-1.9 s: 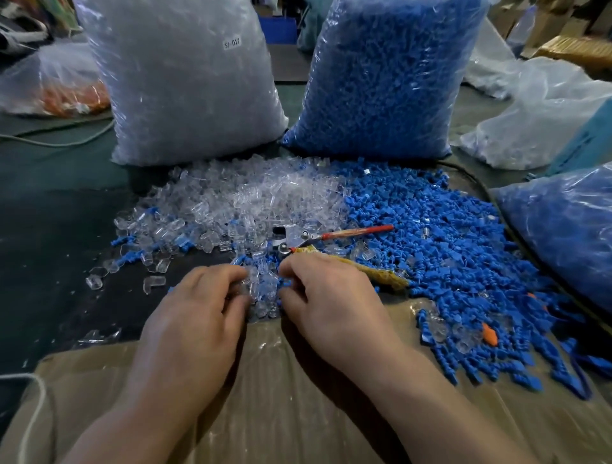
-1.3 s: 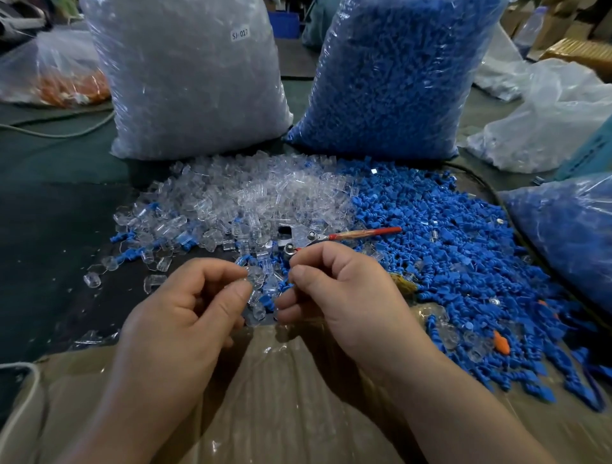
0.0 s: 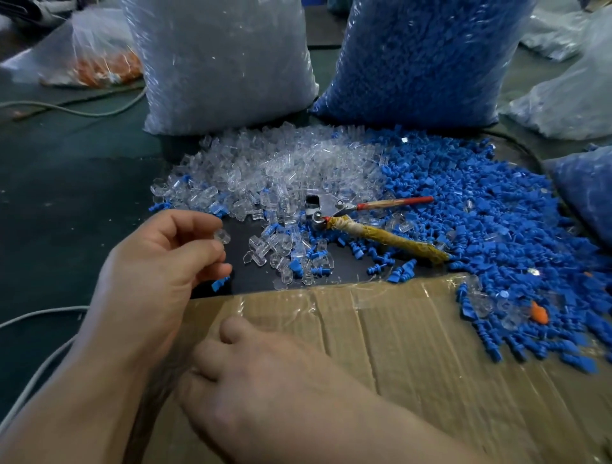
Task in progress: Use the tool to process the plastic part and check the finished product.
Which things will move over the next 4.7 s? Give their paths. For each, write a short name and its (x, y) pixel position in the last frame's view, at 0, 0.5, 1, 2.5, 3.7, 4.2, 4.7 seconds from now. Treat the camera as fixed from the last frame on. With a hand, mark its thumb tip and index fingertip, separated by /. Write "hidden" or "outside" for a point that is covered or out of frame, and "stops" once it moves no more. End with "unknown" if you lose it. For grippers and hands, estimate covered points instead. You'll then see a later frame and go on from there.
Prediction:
pliers with red and yellow handles: (354, 218) (354, 218) (354, 218) (354, 218) (333, 252) (337, 253) (342, 258)
blue and clear plastic part: (222, 236) (240, 242) (287, 271) (377, 265) (279, 246) (282, 244) (288, 246)
left hand: (217, 245)/(222, 226) (235, 253)/(241, 229) (283, 266)/(283, 269) (391, 273)/(393, 248) (276, 258)/(280, 245) (277, 263)/(282, 245) (284, 263)/(290, 242)

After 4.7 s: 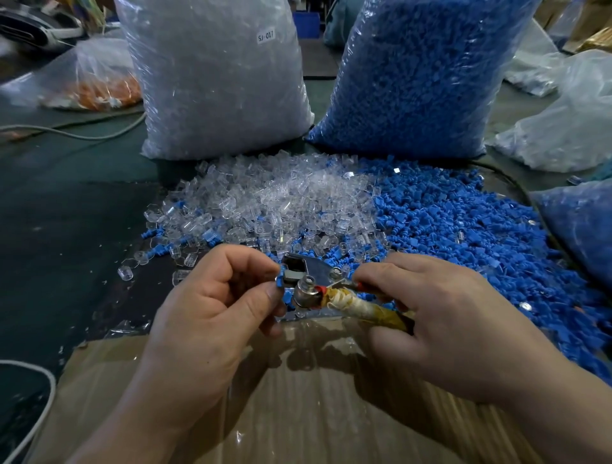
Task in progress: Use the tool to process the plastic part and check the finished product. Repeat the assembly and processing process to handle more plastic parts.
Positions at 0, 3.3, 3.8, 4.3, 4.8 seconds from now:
pliers with red and yellow handles: (335, 292) (343, 281) stops
blue and clear plastic part: (280, 280) (325, 331) (302, 422) (303, 413) (303, 413)
right hand: (367, 330)/(343, 284) (324, 322)/(344, 335) (300, 413)/(331, 398) (284, 323)/(290, 299) (314, 291)/(310, 293)

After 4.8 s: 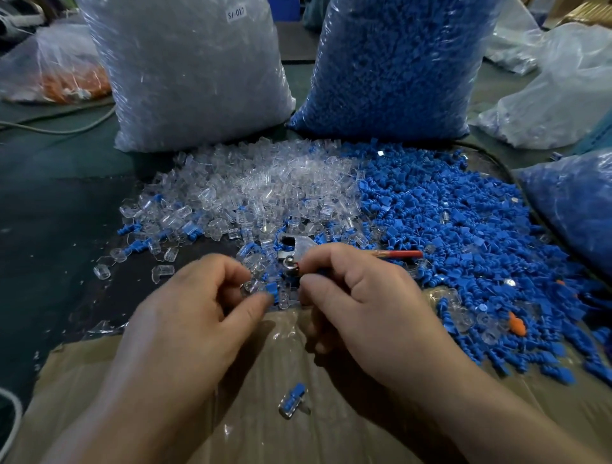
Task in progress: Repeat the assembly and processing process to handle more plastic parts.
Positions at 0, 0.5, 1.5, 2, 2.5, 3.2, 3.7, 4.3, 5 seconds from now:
pliers with red and yellow handles: (306, 249) (306, 249) (306, 249) (306, 249) (315, 261) (318, 234) (306, 273) (315, 271) (314, 240)
blue and clear plastic part: hidden hidden (280, 295) (288, 290) (281, 289) (257, 269) (253, 263) (244, 258) (295, 291)
left hand: (282, 297)/(257, 279) (272, 302)/(271, 291) (301, 297)/(284, 304) (280, 292)/(300, 282) (274, 298)/(278, 289) (256, 275)/(256, 266) (251, 281)/(254, 263) (243, 273)/(241, 263) (286, 284)/(294, 284)
right hand: (300, 276)/(295, 278) (296, 286)/(286, 278) (287, 294)/(283, 288) (292, 288)/(286, 288) (319, 283)/(309, 238) (334, 267)/(335, 226) (329, 309)/(316, 255) (326, 303)/(328, 258) (312, 304)/(310, 291)

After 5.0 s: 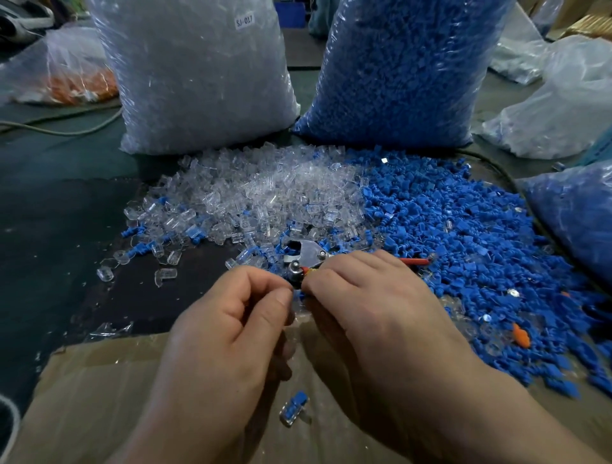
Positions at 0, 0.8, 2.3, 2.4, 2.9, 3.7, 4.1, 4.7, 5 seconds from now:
blue and clear plastic part: (297, 298) (288, 365) (297, 377) stops
blue and clear plastic part: hidden hidden hidden hidden (293, 291) (288, 286) (284, 302) (271, 287) (263, 278)
left hand: (288, 291)/(297, 292) (284, 373)/(290, 354) (267, 285)/(267, 262) (268, 285)/(268, 265) (290, 299)/(294, 286) (317, 316)/(292, 289) (299, 296)/(285, 284) (262, 299)/(267, 293) (260, 289)/(262, 276)
right hand: (313, 311)/(312, 298) (309, 318)/(332, 333) (299, 275)/(305, 282) (298, 278)/(298, 287) (299, 288)/(289, 295) (292, 280)/(297, 286) (287, 323)/(284, 301) (331, 292)/(345, 236) (335, 274)/(341, 239)

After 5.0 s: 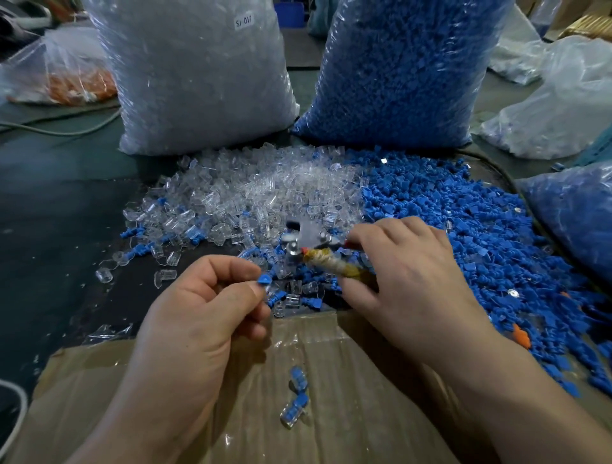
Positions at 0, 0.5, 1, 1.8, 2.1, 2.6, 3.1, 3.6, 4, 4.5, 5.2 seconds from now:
pliers with red and yellow handles: (325, 252) (310, 282) (314, 288) (334, 253) stops
blue and clear plastic part: (265, 279) (255, 275) (259, 279) (293, 297) (291, 304) (274, 336) (279, 358) (285, 380) stops
blue and clear plastic part: hidden hidden hidden hidden hidden hidden hidden hidden (288, 300) (286, 298) (270, 277)
left hand: (263, 292)/(265, 278) (248, 287)/(253, 265) (251, 291)/(252, 267) (296, 306)/(293, 285) (295, 280)/(283, 317) (265, 330)/(277, 317) (310, 365)/(298, 354) (284, 313)/(281, 293) (287, 307)/(284, 295) (287, 306)/(285, 296) (279, 287)/(274, 261)
right hand: (337, 276)/(343, 241) (335, 318)/(325, 261) (329, 322)/(320, 283) (303, 308)/(306, 300) (299, 302)/(306, 308) (360, 319)/(402, 319) (328, 315)/(338, 316) (311, 294)/(309, 291) (295, 291)/(301, 285) (289, 290)/(293, 285) (304, 277)/(301, 282)

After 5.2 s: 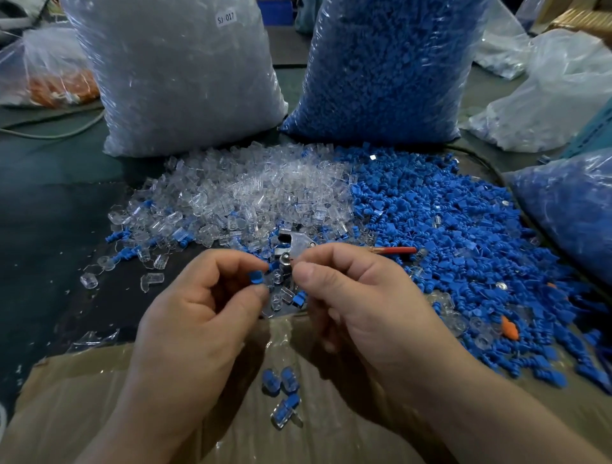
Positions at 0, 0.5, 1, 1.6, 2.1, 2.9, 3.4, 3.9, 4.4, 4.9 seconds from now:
pliers with red and yellow handles: (306, 245) (306, 245) (306, 245) (306, 245) (306, 245) (326, 261) (327, 242) (305, 279) (306, 286) (328, 261)
blue and clear plastic part: (257, 277) (280, 287) (286, 287) (286, 289) (281, 296) (274, 289) (261, 281) (248, 271) (250, 275) (272, 295)
left hand: (268, 287)/(261, 261) (271, 294)/(264, 268) (281, 289)/(284, 269) (303, 302)/(285, 290) (316, 340)/(284, 291) (277, 313)/(270, 288) (263, 301)/(260, 280) (248, 295)/(249, 272) (246, 297)/(244, 278) (265, 306)/(270, 297)
right hand: (292, 277)/(289, 282) (282, 291)/(270, 288) (287, 287)/(261, 298) (292, 282)/(270, 288) (292, 294)/(284, 296) (326, 284)/(339, 214) (343, 276)/(345, 237) (338, 315)/(316, 257) (312, 320)/(316, 289) (326, 290)/(340, 242)

